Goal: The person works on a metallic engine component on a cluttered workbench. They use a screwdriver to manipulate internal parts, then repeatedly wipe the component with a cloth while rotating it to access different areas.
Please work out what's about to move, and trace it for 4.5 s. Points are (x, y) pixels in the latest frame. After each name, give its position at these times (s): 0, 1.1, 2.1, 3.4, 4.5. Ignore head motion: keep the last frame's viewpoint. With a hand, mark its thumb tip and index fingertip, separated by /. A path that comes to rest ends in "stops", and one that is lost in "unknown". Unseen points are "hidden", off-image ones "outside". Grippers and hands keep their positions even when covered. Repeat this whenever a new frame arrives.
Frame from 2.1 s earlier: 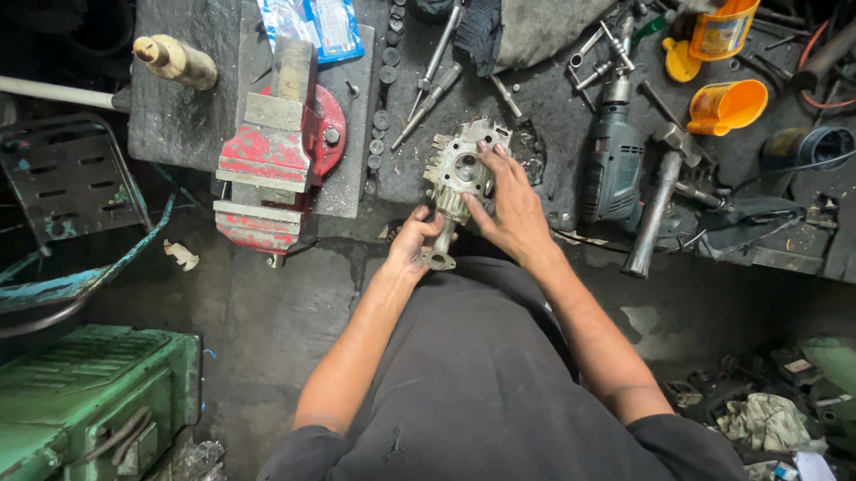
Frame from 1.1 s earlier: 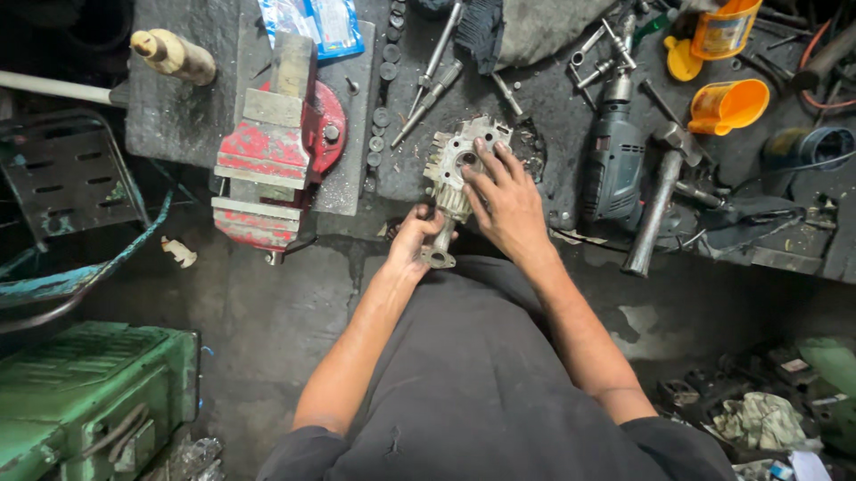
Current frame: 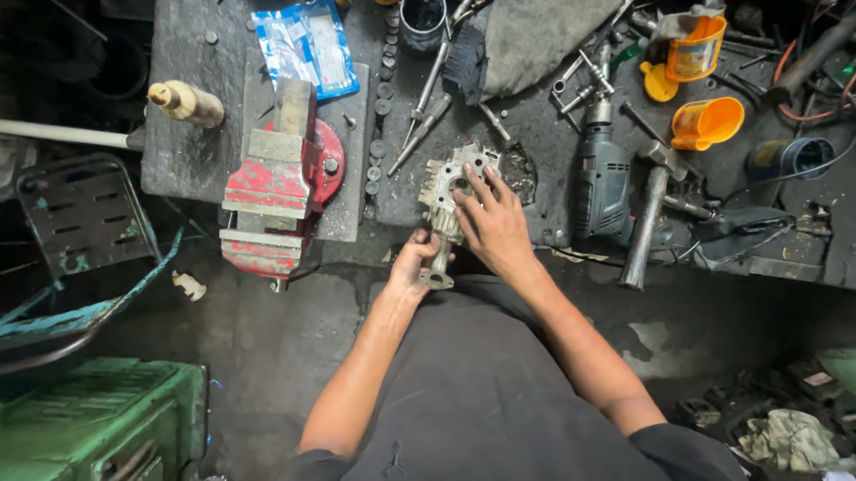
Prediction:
grey cloth rag: (528, 44) (528, 44) (528, 44) (535, 28) (491, 192)
thin metal engine valve: hidden hidden hidden (509, 207) (499, 156)
left hand: (440, 237)/(424, 236) (441, 233)/(430, 228) (442, 239)/(426, 233) (471, 56)/(450, 40) (489, 168)/(505, 150)
right hand: (460, 210)/(459, 190) (456, 203)/(462, 183) (460, 202)/(463, 187) (520, 228)/(520, 222) (531, 189)/(513, 186)

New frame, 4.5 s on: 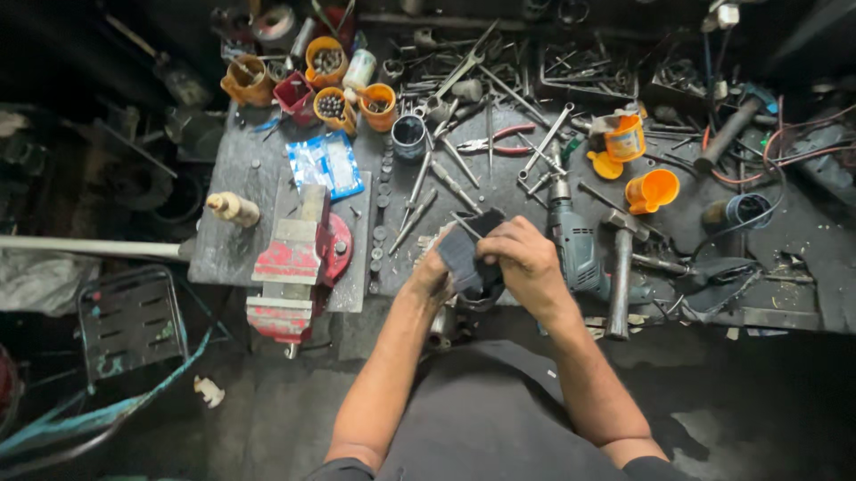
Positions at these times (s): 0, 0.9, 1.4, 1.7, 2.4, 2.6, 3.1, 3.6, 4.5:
silver engine cylinder head with intake pipe: (433, 249) (433, 249) (433, 249) (433, 249) (449, 271) stops
grey cloth rag: (468, 259) (518, 261) (503, 114) (486, 161) stops
thin metal engine valve: (468, 228) (532, 255) (567, 270) (544, 282) (452, 266) hidden hidden hidden hidden
left hand: (469, 244)/(480, 229) (520, 247)/(530, 236) (495, 82)/(473, 41) (440, 207)/(430, 190) (439, 312)/(437, 313) (440, 309)/(445, 305) (440, 316)/(431, 317) (440, 314)/(428, 320) (441, 312)/(433, 315)
right hand: (499, 253)/(482, 250) (538, 266)/(538, 269) (593, 300)/(592, 300) (551, 292)/(550, 280) (450, 267)/(460, 257) (450, 272)/(455, 262) (452, 290)/(451, 275) (455, 291)/(453, 270) (454, 284)/(455, 260)

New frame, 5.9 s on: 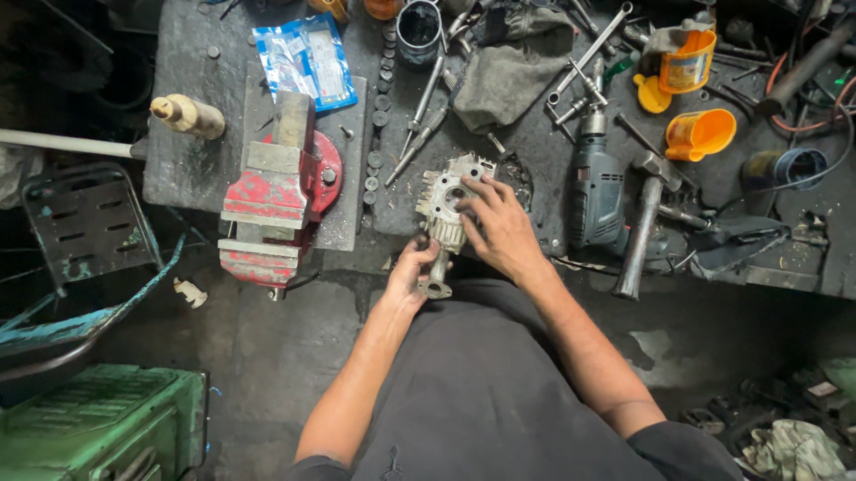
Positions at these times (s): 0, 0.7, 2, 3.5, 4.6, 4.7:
silver engine cylinder head with intake pipe: (453, 200) (452, 200) (465, 194) (461, 186) (479, 165) (478, 166)
left hand: (436, 242)/(433, 240) (436, 241)/(428, 241) (443, 237)/(439, 237) (430, 255)/(416, 214) (455, 212)/(438, 189) (464, 220)/(439, 190)
right hand: (463, 223)/(461, 203) (456, 216)/(458, 200) (532, 97)/(527, 85) (494, 140)/(506, 119) (488, 165)/(502, 152) (488, 172)/(496, 156)

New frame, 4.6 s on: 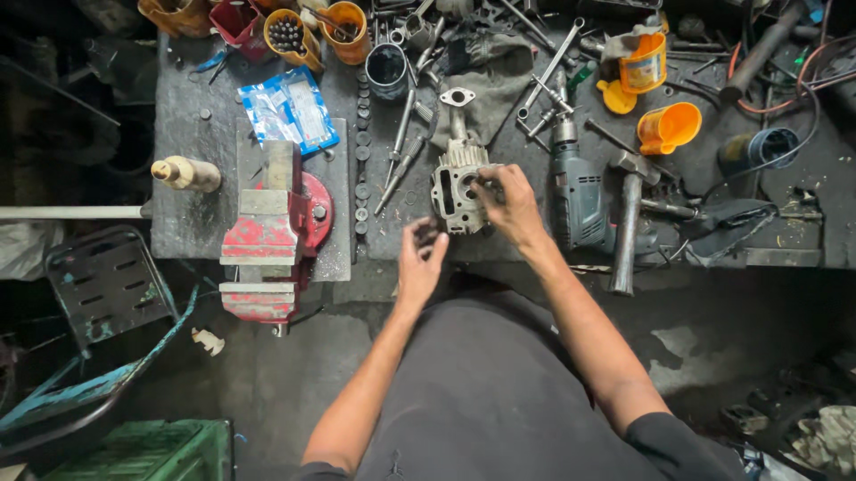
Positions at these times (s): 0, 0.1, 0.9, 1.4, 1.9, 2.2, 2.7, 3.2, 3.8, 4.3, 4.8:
silver engine cylinder head with intake pipe: (463, 187) (462, 187) (464, 194) (446, 215) stops
left hand: (446, 234)/(429, 214) (456, 241)/(429, 215) (470, 240)/(436, 196) (443, 258)/(433, 254) stops
right hand: (471, 186)/(482, 171) (472, 192)/(477, 176) (476, 229)/(483, 198) (460, 237)/(463, 201) (464, 228)/(464, 205) (458, 232)/(457, 212) stops

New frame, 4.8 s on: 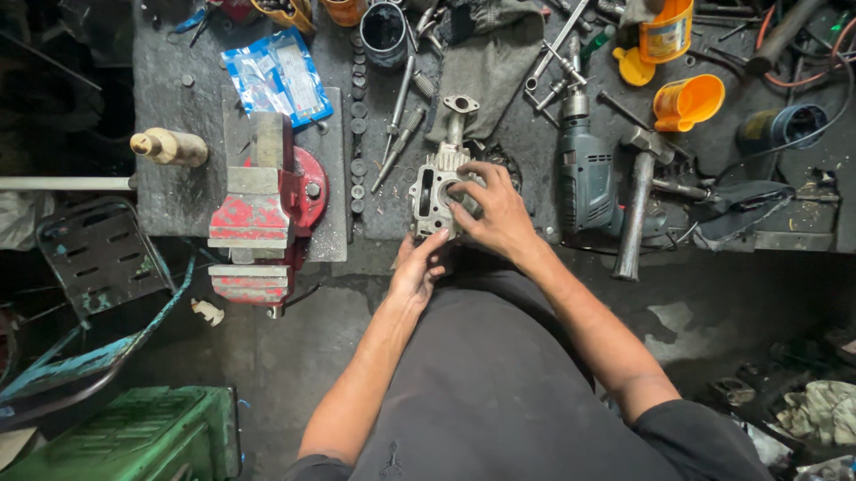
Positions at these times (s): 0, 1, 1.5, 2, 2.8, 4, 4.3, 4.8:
grey cloth rag: (488, 64) (488, 64) (488, 64) (488, 64) (506, 95) (597, 127) (561, 160) (552, 148)
thin metal engine valve: hidden hidden (754, 15) (517, 186) (567, 64) hidden hidden hidden
left hand: (445, 234)/(433, 225) (447, 235)/(437, 223) (446, 236)/(435, 230) (483, 41)/(459, 6) (539, 19)/(525, 51) (572, 121)/(592, 95) (562, 151)/(574, 128) (553, 145)/(550, 135)
right hand: (455, 209)/(456, 193) (454, 204)/(460, 187) (759, 20)/(765, 14) (528, 209)/(528, 206) (570, 114)/(573, 107) (581, 155)/(578, 166) (579, 166)/(574, 157) (573, 162)/(557, 150)

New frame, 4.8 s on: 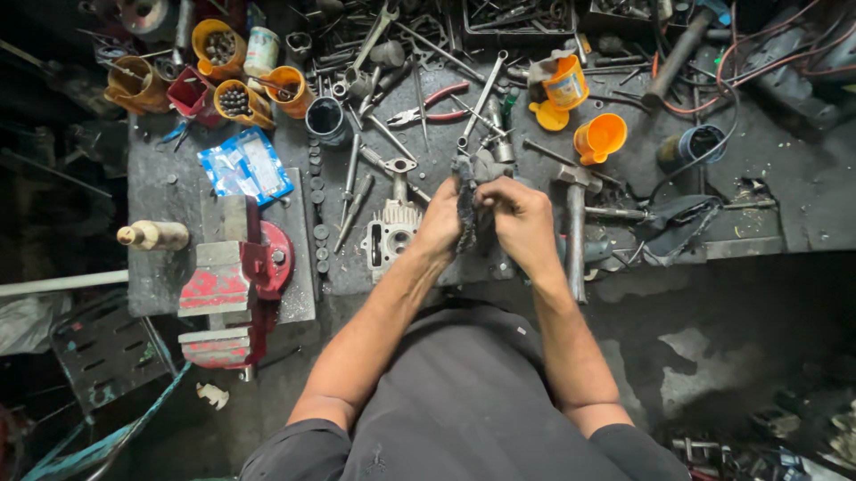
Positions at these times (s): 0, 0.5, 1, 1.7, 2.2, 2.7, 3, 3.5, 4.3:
silver engine cylinder head with intake pipe: (395, 238) (395, 238) (395, 238) (395, 238) (395, 238) (395, 238) (402, 246) (381, 353) outside
grey cloth rag: (471, 195) (478, 118) (433, 107) (341, 83) (341, 83) (341, 83) (341, 83) hidden hidden
thin metal engine valve: hidden hidden (522, 241) (327, 215) (282, 200) (282, 205) (282, 205) hidden hidden
left hand: (488, 193)/(484, 185) (456, 89)/(467, 87) (411, 58)/(408, 44) (367, 317)/(364, 311) (346, 358)/(346, 352) (371, 302)/(370, 298) (388, 249)/(376, 257) (357, 360)/(361, 359) outside
right hand: (500, 205)/(481, 196) (563, 250)/(575, 256) (551, 254)/(536, 270) (330, 225)/(324, 214) (291, 206)/(276, 193) (449, 252)/(408, 247) (453, 220)/(442, 212) (429, 216)/(405, 203) outside

